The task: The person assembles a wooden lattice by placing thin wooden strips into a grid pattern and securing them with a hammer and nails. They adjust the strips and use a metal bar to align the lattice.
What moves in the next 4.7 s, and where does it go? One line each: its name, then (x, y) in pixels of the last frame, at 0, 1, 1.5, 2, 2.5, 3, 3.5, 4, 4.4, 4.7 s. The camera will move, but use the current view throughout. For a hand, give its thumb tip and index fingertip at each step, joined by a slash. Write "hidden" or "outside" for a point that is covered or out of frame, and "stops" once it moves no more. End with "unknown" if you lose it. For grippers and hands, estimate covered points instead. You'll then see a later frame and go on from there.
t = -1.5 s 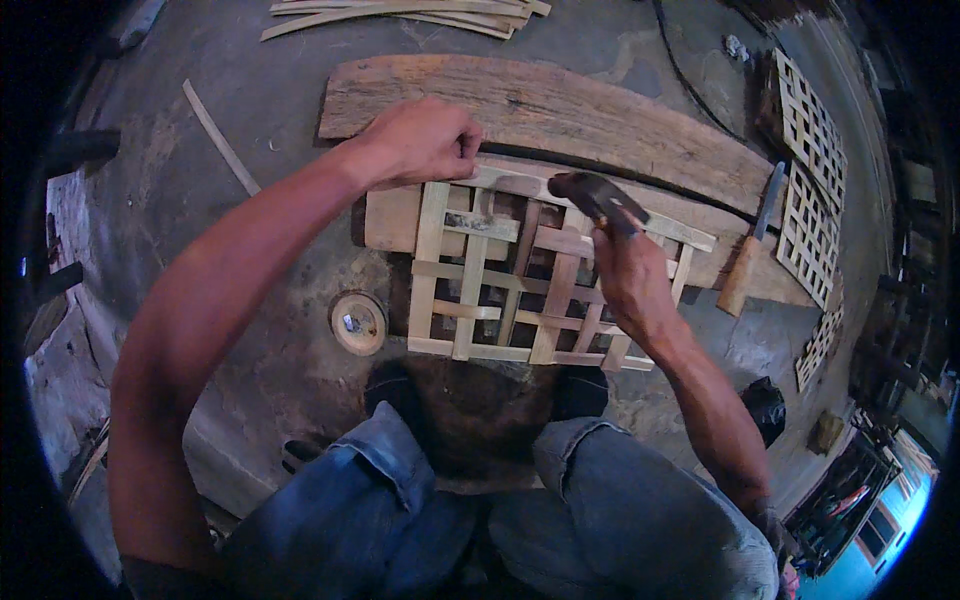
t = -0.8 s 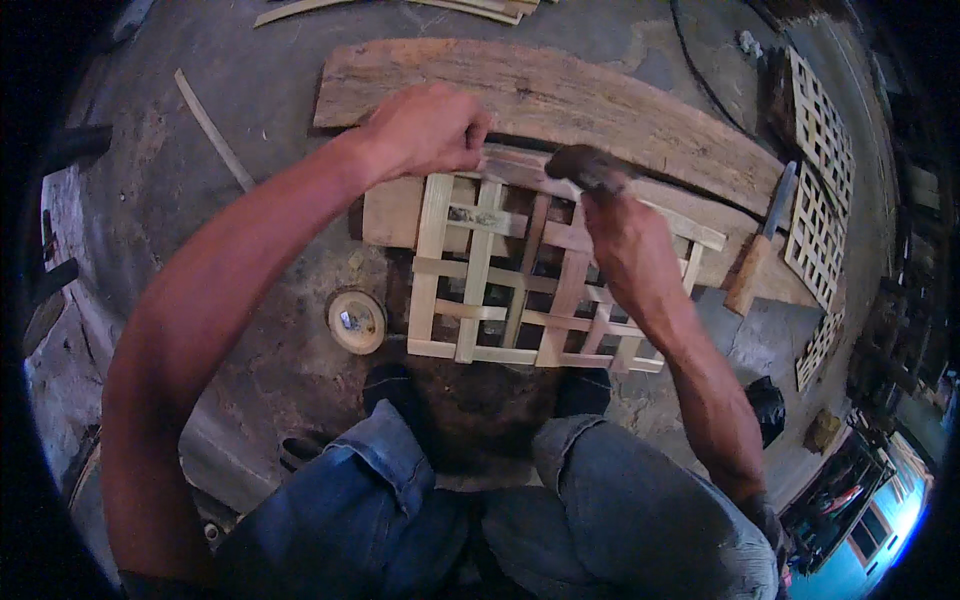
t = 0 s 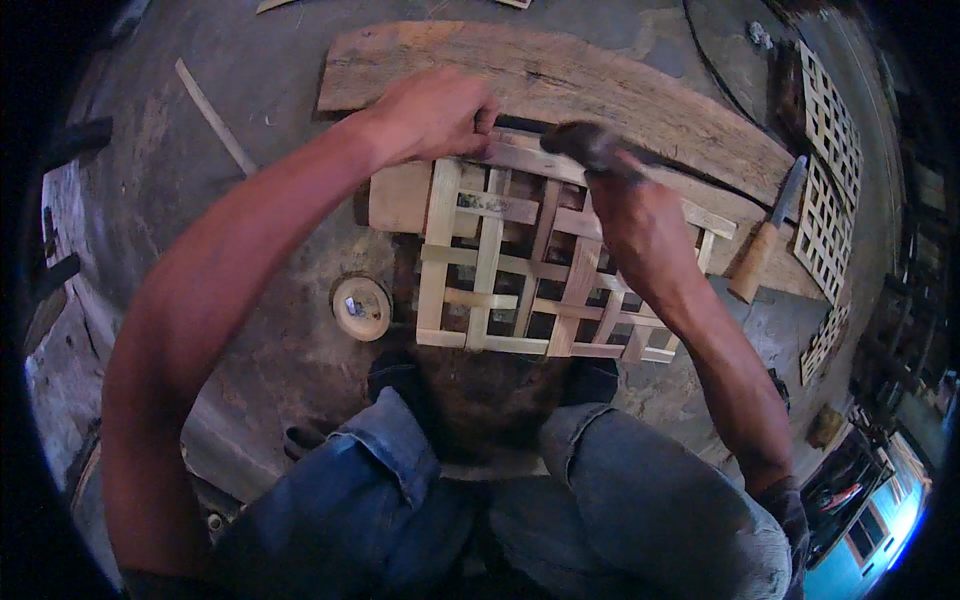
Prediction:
claw hammer with orange and green handle: (595, 153) (607, 173) (581, 181) (495, 150) (425, 113) (405, 104) (457, 146) (455, 134) (454, 135) (442, 140)
woven wooden lattice panel: (558, 255) (559, 252) (554, 255) (552, 252) (547, 254) (539, 251) (551, 254) stops
left hand: (477, 148)/(468, 129) (417, 151)/(409, 130) (419, 152)/(414, 134) (429, 153)/(423, 130) (438, 159)/(427, 132) (440, 162)/(426, 134) (437, 160)/(428, 133) (432, 162)/(422, 134) stops
right hand: (587, 186)/(596, 171) (637, 204)/(643, 181) (590, 207)/(601, 209) (529, 186)/(540, 169) (486, 142)/(508, 132) (496, 130)/(514, 123) (509, 186)/(515, 166) (508, 167)/(517, 150) (505, 169)/(521, 155) (500, 169)/(518, 152)

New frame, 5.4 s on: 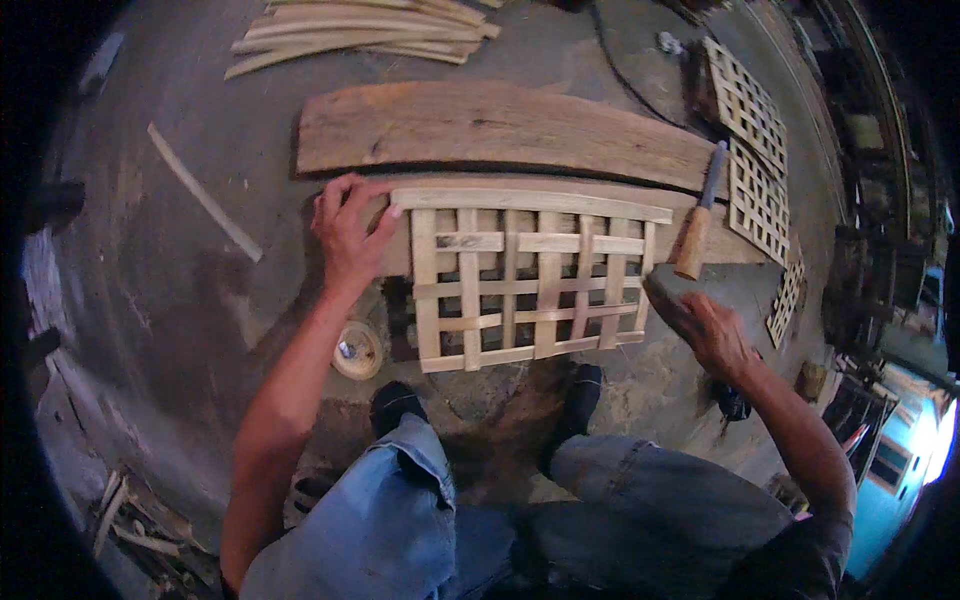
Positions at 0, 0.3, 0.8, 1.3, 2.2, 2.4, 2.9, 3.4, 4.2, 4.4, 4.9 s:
claw hammer with orange and green handle: (669, 304) (681, 367) (666, 385) stops
woven wooden lattice panel: (533, 277) (535, 274) (523, 268) (597, 161) (525, 148) (525, 148) (525, 148) (538, 148) (558, 158) (557, 170) (640, 215)
left hand: (393, 213)/(383, 187) (379, 222)/(378, 184) (373, 233)/(377, 188) (420, 169)/(407, 157) (288, 177)/(289, 160) (228, 175)/(233, 162) (292, 157)/(301, 129) (404, 145)/(385, 132) (412, 51)/(427, 36) (545, 7)/(559, 12) (733, 177)/(751, 178)
right hand: (677, 321)/(677, 302) (673, 373)/(678, 370) (629, 307)/(637, 288) (757, 199)/(732, 202) (772, 366)/(771, 365) (756, 394)/(757, 394) (774, 282)/(776, 276) (653, 160)/(658, 151) (693, 191)/(675, 182) (599, 312)/(583, 295) (482, 349)/(473, 336)

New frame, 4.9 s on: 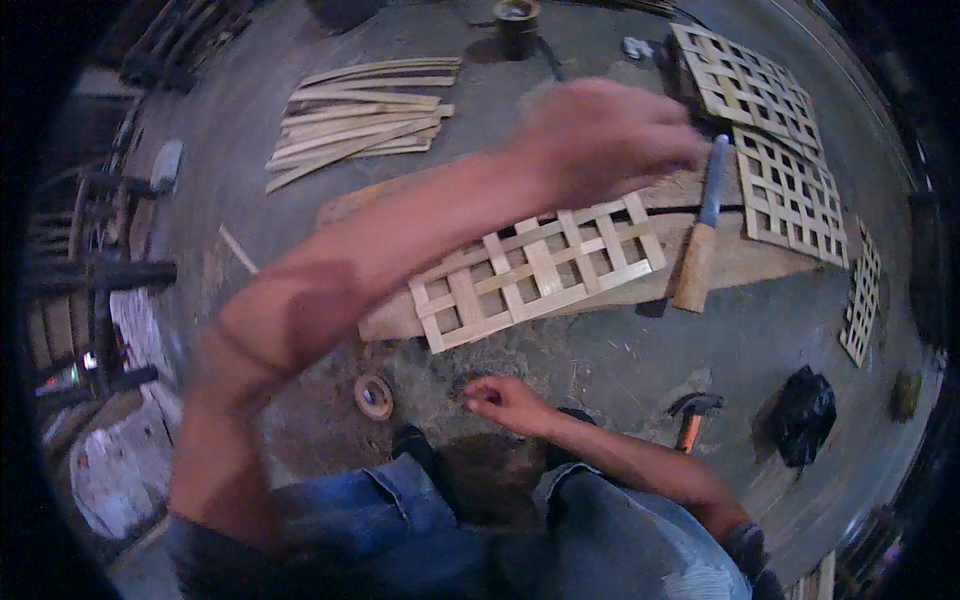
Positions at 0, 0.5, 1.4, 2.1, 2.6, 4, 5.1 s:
woven wooden lattice panel: (533, 262) (514, 236) stops
thin wooden strip: (243, 255) (243, 255) (243, 255) (243, 255) (243, 255) (202, 275) (322, 346)
left hand: (646, 176)/(676, 166) (310, 359)/(318, 326) (323, 341)/(340, 301) (351, 516)/(361, 478) (237, 298)/(243, 289) (246, 289)/(266, 274) (280, 340)/(288, 331)
right hand: (470, 402)/(468, 391) (609, 121)/(608, 108) (723, 321)/(709, 273) (748, 457)/(748, 445) (550, 332)/(559, 330) (382, 271)/(387, 293) (456, 103)/(455, 94)

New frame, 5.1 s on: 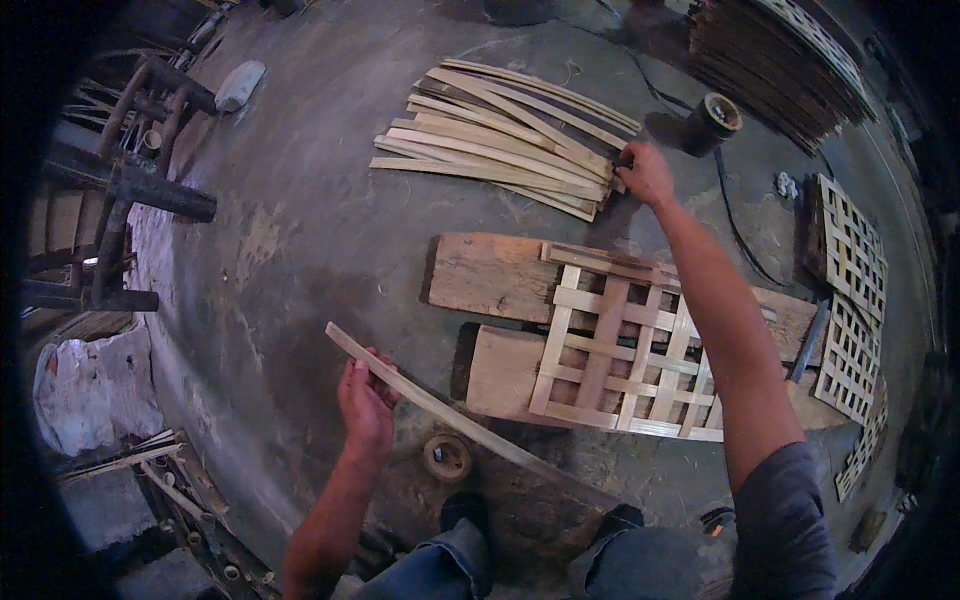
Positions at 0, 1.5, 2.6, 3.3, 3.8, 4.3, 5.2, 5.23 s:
woven wooden lattice panel: (638, 348) (638, 348) (638, 348) (638, 348) (638, 348) (646, 336) (633, 326) (632, 325)
thin wooden strip: (462, 424) (499, 442) (547, 406) (569, 402) (582, 418) (580, 449) (602, 381) (601, 381)
thin wooden strip: hidden (686, 286) (795, 324) stops
left hand: (359, 360)/(369, 351) (425, 399)/(434, 385) (458, 383)/(461, 372) (468, 388)/(473, 384) (515, 315)/(507, 302) (542, 278)/(549, 282) (510, 260)/(526, 263) (511, 263)/(525, 264)
right hand: (623, 169)/(624, 158) (779, 324)/(776, 312) (683, 486)/(680, 475) (696, 473)/(697, 470) (691, 489)/(699, 479) (703, 474)/(704, 465) (729, 404)/(722, 398) (729, 403)/(721, 397)

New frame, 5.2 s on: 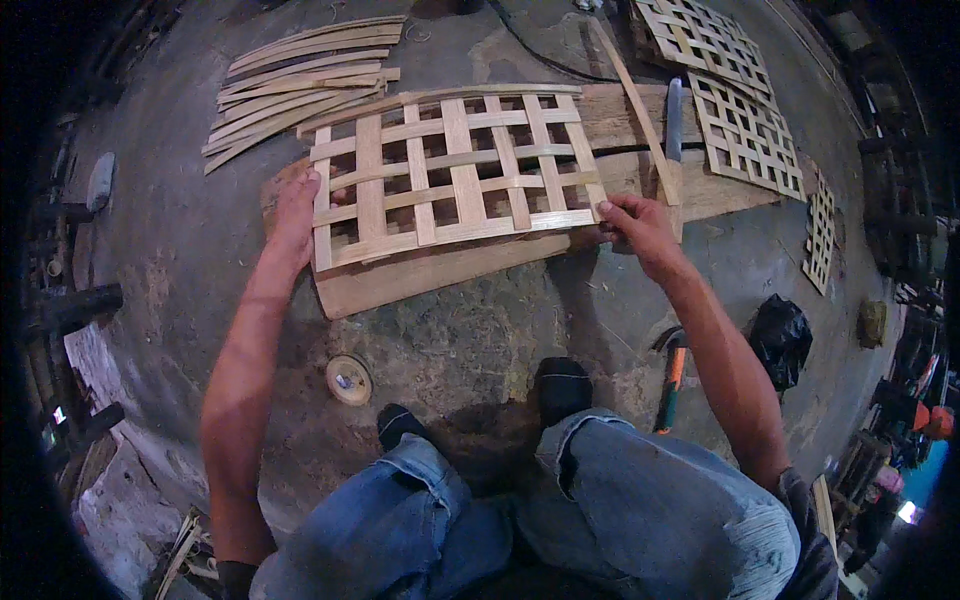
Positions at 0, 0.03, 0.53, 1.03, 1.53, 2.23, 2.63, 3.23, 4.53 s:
thin wooden strip: (465, 243) (464, 243) (480, 242) (476, 242) (478, 243) (485, 242) (484, 242) (487, 242) (457, 246)
left hand: (316, 172)/(335, 169) (319, 174)/(335, 170) (348, 196)/(345, 177) (333, 272)/(335, 245) (347, 286)/(346, 263) (349, 287)/(344, 264) (355, 284)/(349, 258) (355, 284)/(351, 260) (748, 447)/(751, 434)
right hand: (605, 207)/(599, 208) (604, 206)/(598, 206) (613, 203)/(613, 196) (617, 212)/(617, 188) (616, 214)/(619, 188) (624, 216)/(617, 192) (624, 212)/(618, 193) (626, 211)/(619, 192) (488, 345)/(462, 366)

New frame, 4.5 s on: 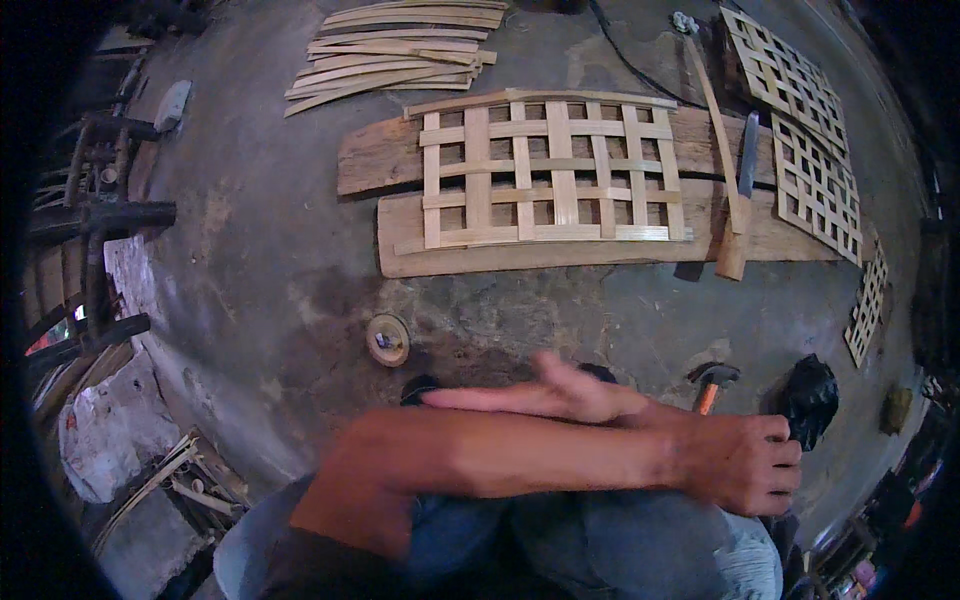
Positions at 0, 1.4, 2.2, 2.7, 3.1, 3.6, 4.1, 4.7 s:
woven wooden lattice panel: (550, 169) (550, 166) (554, 81) (563, 86) (566, 89) (569, 90) (550, 93) (568, 110)
large knife with wooden handle: (742, 195) (742, 195) (761, 217) (529, 171) (524, 170) (556, 176) (668, 175) (763, 222)
left hand: (758, 496)/(764, 484) (427, 182)/(460, 166) (432, 131)/(436, 123) (435, 139)/(433, 132) (438, 141)/(439, 131) (441, 137)/(444, 128) (427, 140)/(426, 142) (433, 157)/(438, 139)
right hand: (542, 339)/(511, 354) (656, 188)/(680, 174) (740, 257)/(758, 250) (589, 323)/(607, 202) (573, 335)/(588, 203) (597, 318)/(620, 196) (675, 298)/(725, 218) (771, 234)/(781, 221)

